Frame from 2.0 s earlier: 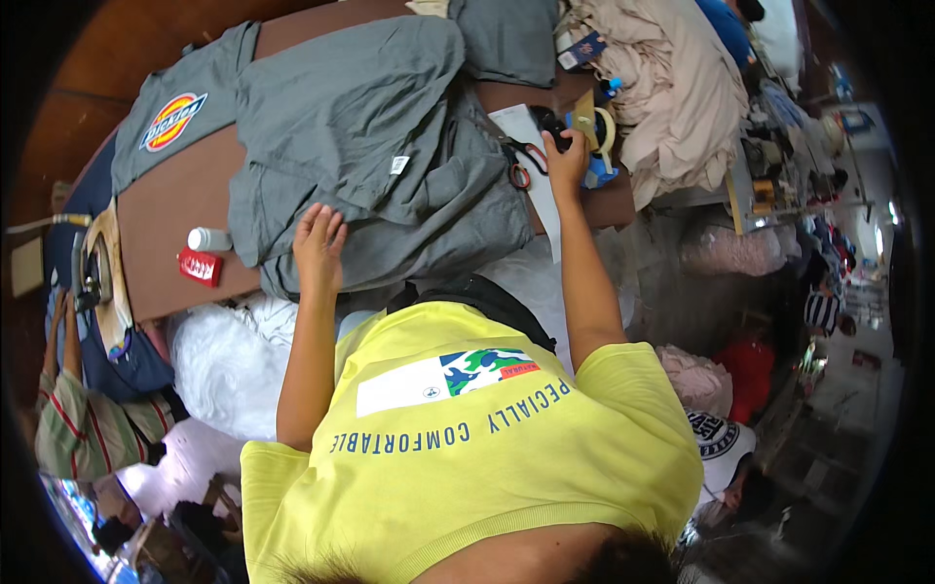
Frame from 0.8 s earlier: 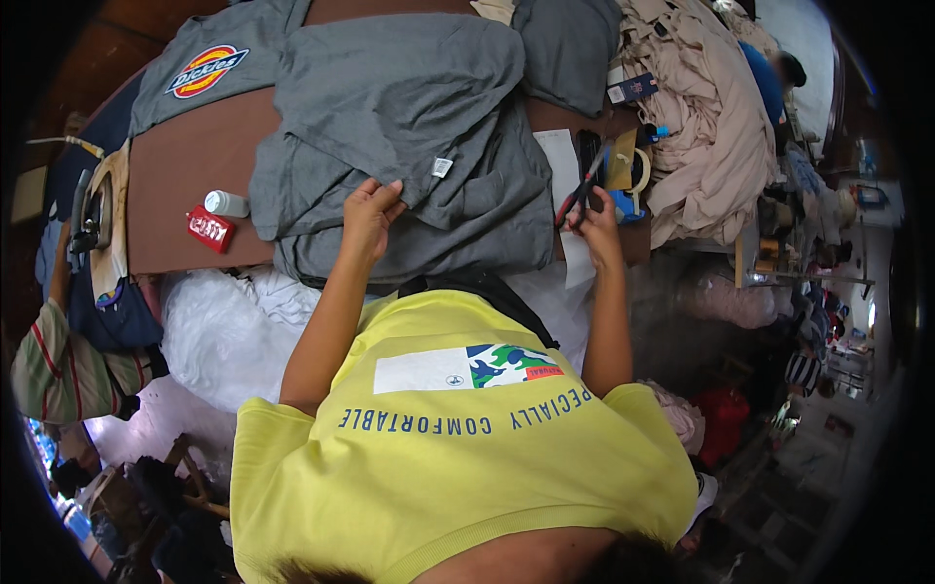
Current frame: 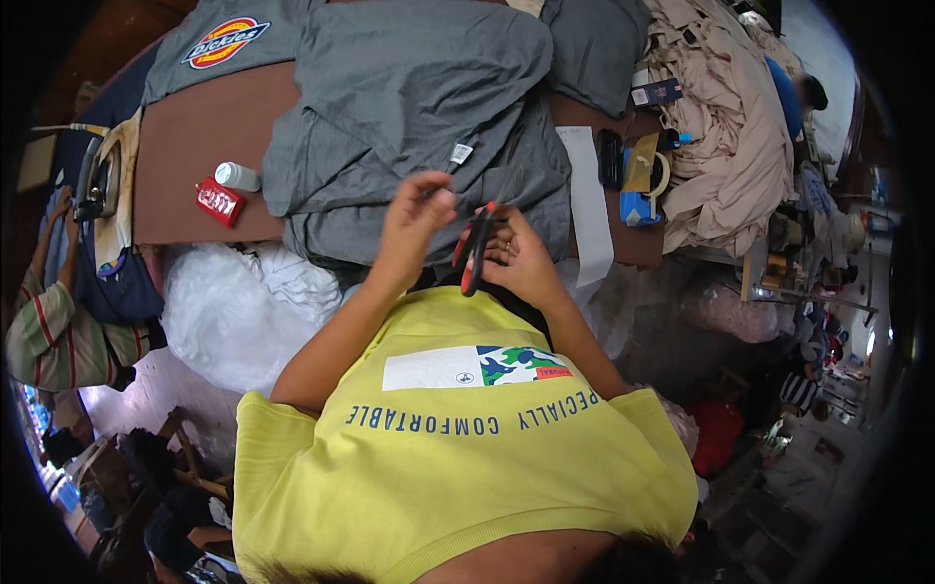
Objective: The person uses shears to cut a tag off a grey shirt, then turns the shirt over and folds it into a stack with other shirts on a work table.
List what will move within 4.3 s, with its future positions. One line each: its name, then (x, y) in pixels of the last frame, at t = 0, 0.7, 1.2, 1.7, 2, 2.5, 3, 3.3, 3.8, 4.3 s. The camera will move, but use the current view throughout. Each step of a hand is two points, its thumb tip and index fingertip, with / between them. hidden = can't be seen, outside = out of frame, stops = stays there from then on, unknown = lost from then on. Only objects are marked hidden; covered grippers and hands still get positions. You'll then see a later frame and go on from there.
shears with black and red handles: (476, 242) (486, 212) (477, 194) (482, 197) (475, 188) (468, 184) (463, 180) (466, 186) (483, 181) (475, 182)
left hand: (440, 195)/(435, 178) (434, 178)/(425, 167) (437, 183)/(432, 170) (435, 175)/(426, 170) (426, 171)/(415, 167) (427, 172)/(415, 166) (428, 177)/(419, 162) (428, 180)/(420, 164) (410, 156)/(412, 156) (429, 170)/(418, 154)
right hand: (474, 264)/(482, 212) (488, 246)/(500, 211) (476, 230)/(488, 190) (481, 233)/(494, 196) (472, 225)/(489, 185) (466, 228)/(483, 184) (457, 225)/(476, 174) (464, 226)/(482, 188) (478, 223)/(497, 192) (466, 227)/(490, 179)

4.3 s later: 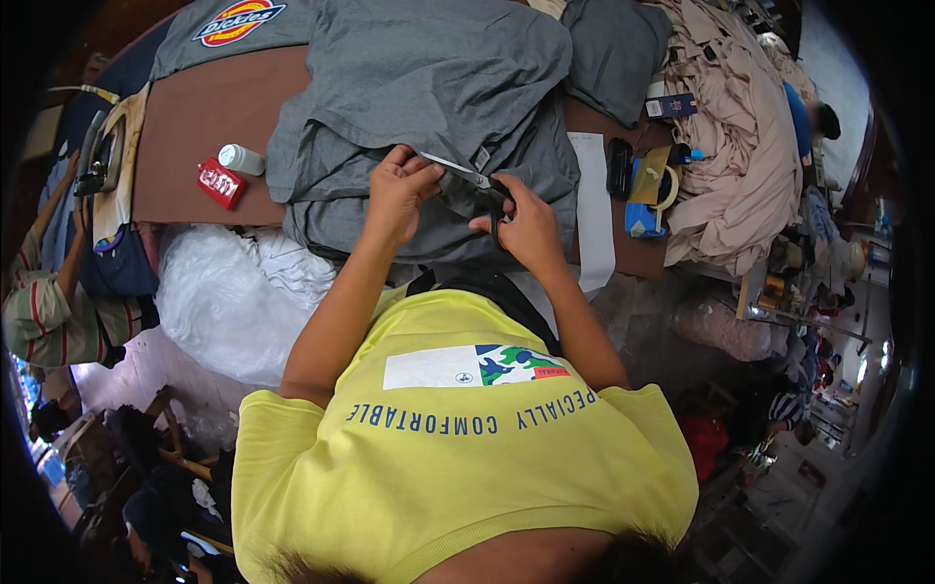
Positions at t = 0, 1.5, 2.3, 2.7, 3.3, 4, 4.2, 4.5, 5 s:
shears with black and red handles: (484, 182) (654, 205) (629, 150) (630, 150) (622, 198) (608, 229) (608, 241) stops
grey sleeveless Dickies shirt: (424, 91) (437, 133) (440, 105) (438, 110) (438, 105) (446, 105) stops
small black oblong case: (618, 168) (618, 168) (618, 168) (618, 168) (618, 168) (604, 172) (596, 165) (595, 144) (625, 156)
left hand: (438, 166)/(429, 150) (309, 228)/(304, 197) (311, 153)/(308, 150) (314, 154)/(311, 158) (310, 157)/(311, 159) (312, 172)/(307, 159) (331, 163)/(324, 149) (437, 153)/(435, 139) (452, 164)/(450, 142)
right hand: (471, 227)/(499, 180) (631, 226)/(649, 205) (614, 161)/(620, 148) (613, 170)/(617, 154) (615, 218)/(631, 199) (616, 207)/(622, 202) (605, 164)/(606, 163) (580, 138)/(588, 133) (605, 170)/(622, 154)

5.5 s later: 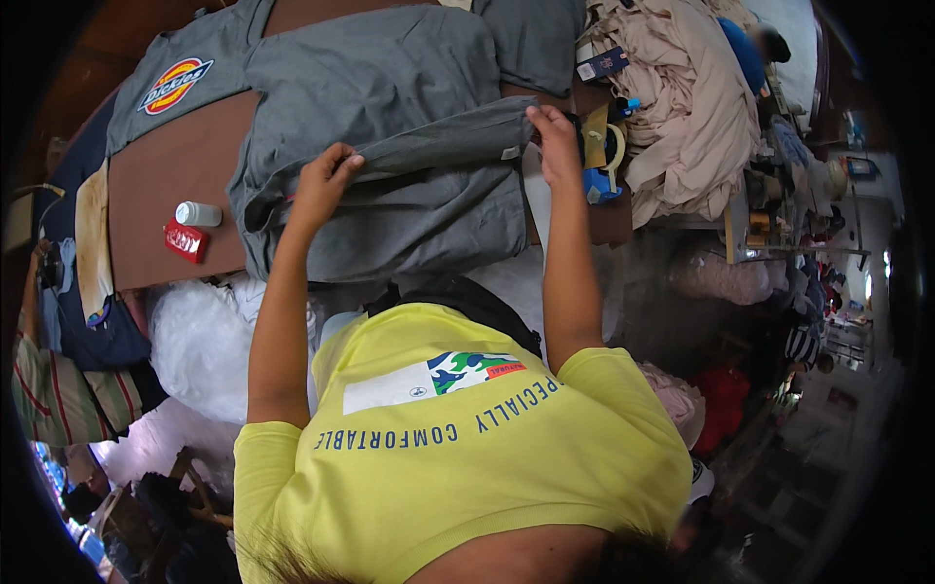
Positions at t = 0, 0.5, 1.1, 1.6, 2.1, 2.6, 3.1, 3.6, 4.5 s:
grey sleeveless Dickies shirt: (380, 109) (382, 113) (374, 135) (360, 138) (355, 119) (357, 136) (416, 187) (370, 333) (372, 92)
left hand: (358, 158)/(353, 163) (327, 169)/(330, 177) (352, 208)/(354, 212) (331, 152)/(366, 176) (360, 232)/(352, 189) (367, 210)/(371, 187) (358, 220)/(366, 202) (282, 259)/(327, 244) (316, 145)/(312, 137)
right hand: (531, 109)/(525, 111) (570, 130)/(568, 127) (570, 165)/(569, 161) (418, 242)/(399, 231) (404, 100)/(419, 81) (490, 146)/(500, 135) (533, 171)/(527, 170) (508, 219)/(489, 236) (458, 134)/(490, 100)

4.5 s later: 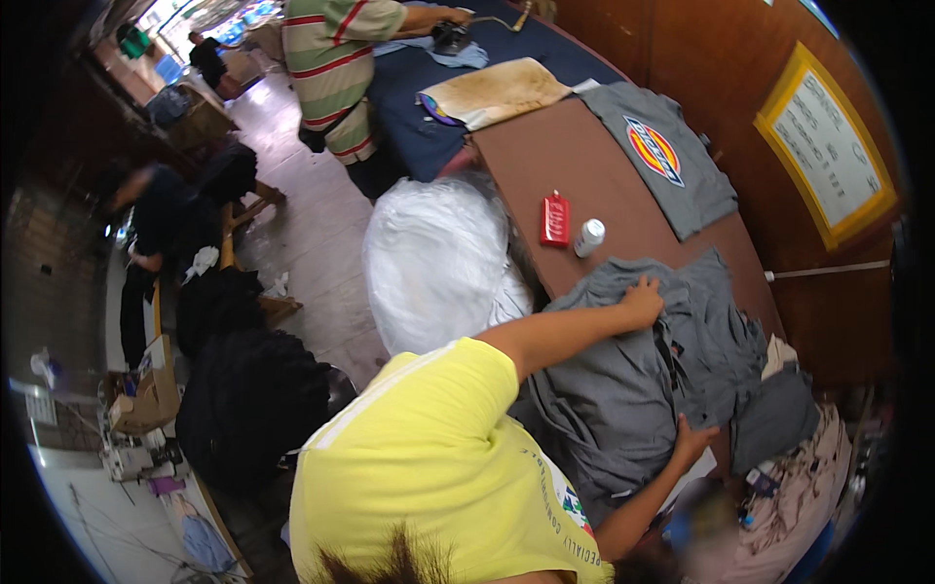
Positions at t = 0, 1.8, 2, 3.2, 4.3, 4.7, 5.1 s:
grey sleeveless Dickies shirt: (698, 343) (705, 357) (703, 386) (796, 244) (651, 373) stops
left hand: (651, 317)/(654, 310) (579, 390)/(604, 384) (588, 347)/(605, 346) (647, 55)/(659, 44) (542, 280)/(546, 277) (532, 276)/(537, 272) (529, 271)/(534, 263)
right hand: (683, 419)/(714, 427) (719, 407)/(722, 406) (741, 452)/(744, 452) (818, 531)/(825, 521) (635, 502)/(643, 507) (629, 507)/(637, 509) (632, 505)/(648, 513)

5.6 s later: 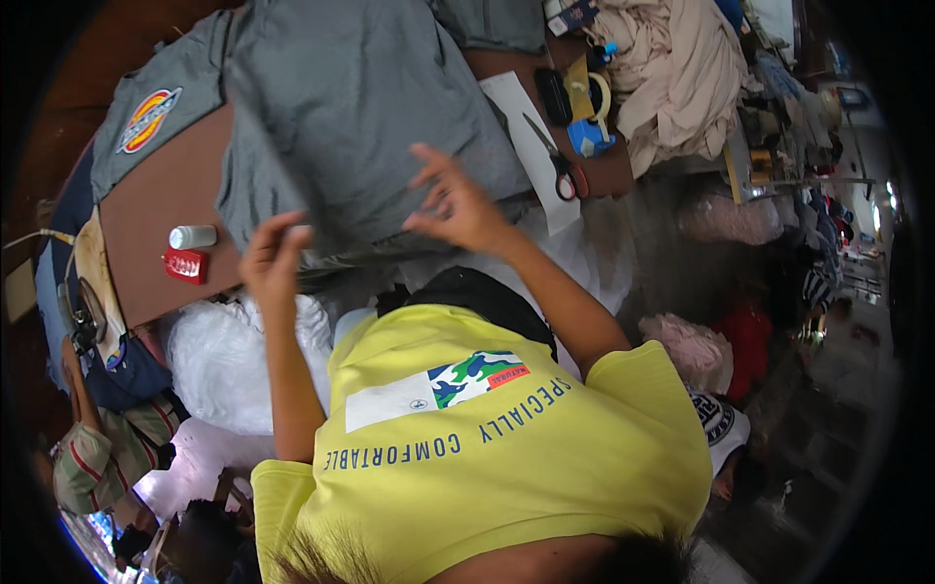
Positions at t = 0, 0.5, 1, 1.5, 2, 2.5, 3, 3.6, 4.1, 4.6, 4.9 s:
grey sleeveless Dickies shirt: (351, 109) outside outside (346, 115) (366, 141) (368, 148) (374, 172) (367, 167) (363, 162) (381, 245) (387, 235)
left hand: (300, 231)/(296, 217) (431, 173)/(434, 164) unknown

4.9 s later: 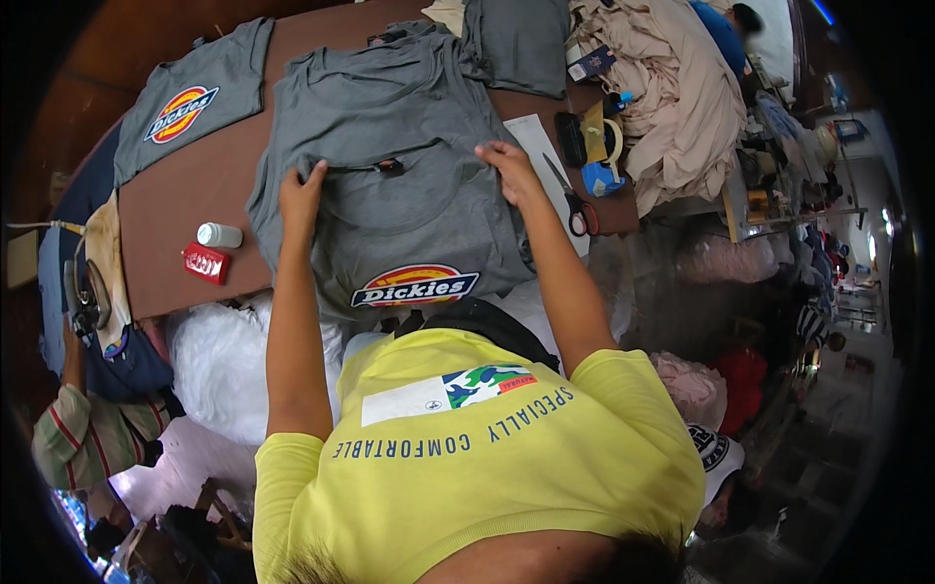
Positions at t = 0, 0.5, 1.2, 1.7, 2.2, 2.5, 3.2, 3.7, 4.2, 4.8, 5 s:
grey sleeveless Dickies shirt: (409, 260) (423, 308) (424, 269) (431, 259) (430, 260) (430, 263) (452, 308) (409, 229) (402, 230) (408, 223) (411, 225)
left hand: (318, 168)/(311, 179) (336, 351)/(340, 341) (363, 280)/(346, 253) (406, 271)/(387, 244) (382, 268)/(378, 255) (338, 283)/(343, 266) (289, 358)/(296, 337) (307, 176)/(314, 170) (336, 194)/(343, 198) (290, 190)/(290, 193) (281, 184)/(280, 188)
right hand: (478, 148)/(481, 146) (494, 313)/(493, 315) (483, 260)/(479, 239) (453, 255)/(455, 228) (454, 249)/(454, 215) (498, 223)/(497, 193) (633, 248)/(619, 229) (412, 137)/(424, 119) (373, 192)/(374, 174) (394, 149)/(397, 123) (493, 116)/(501, 120)

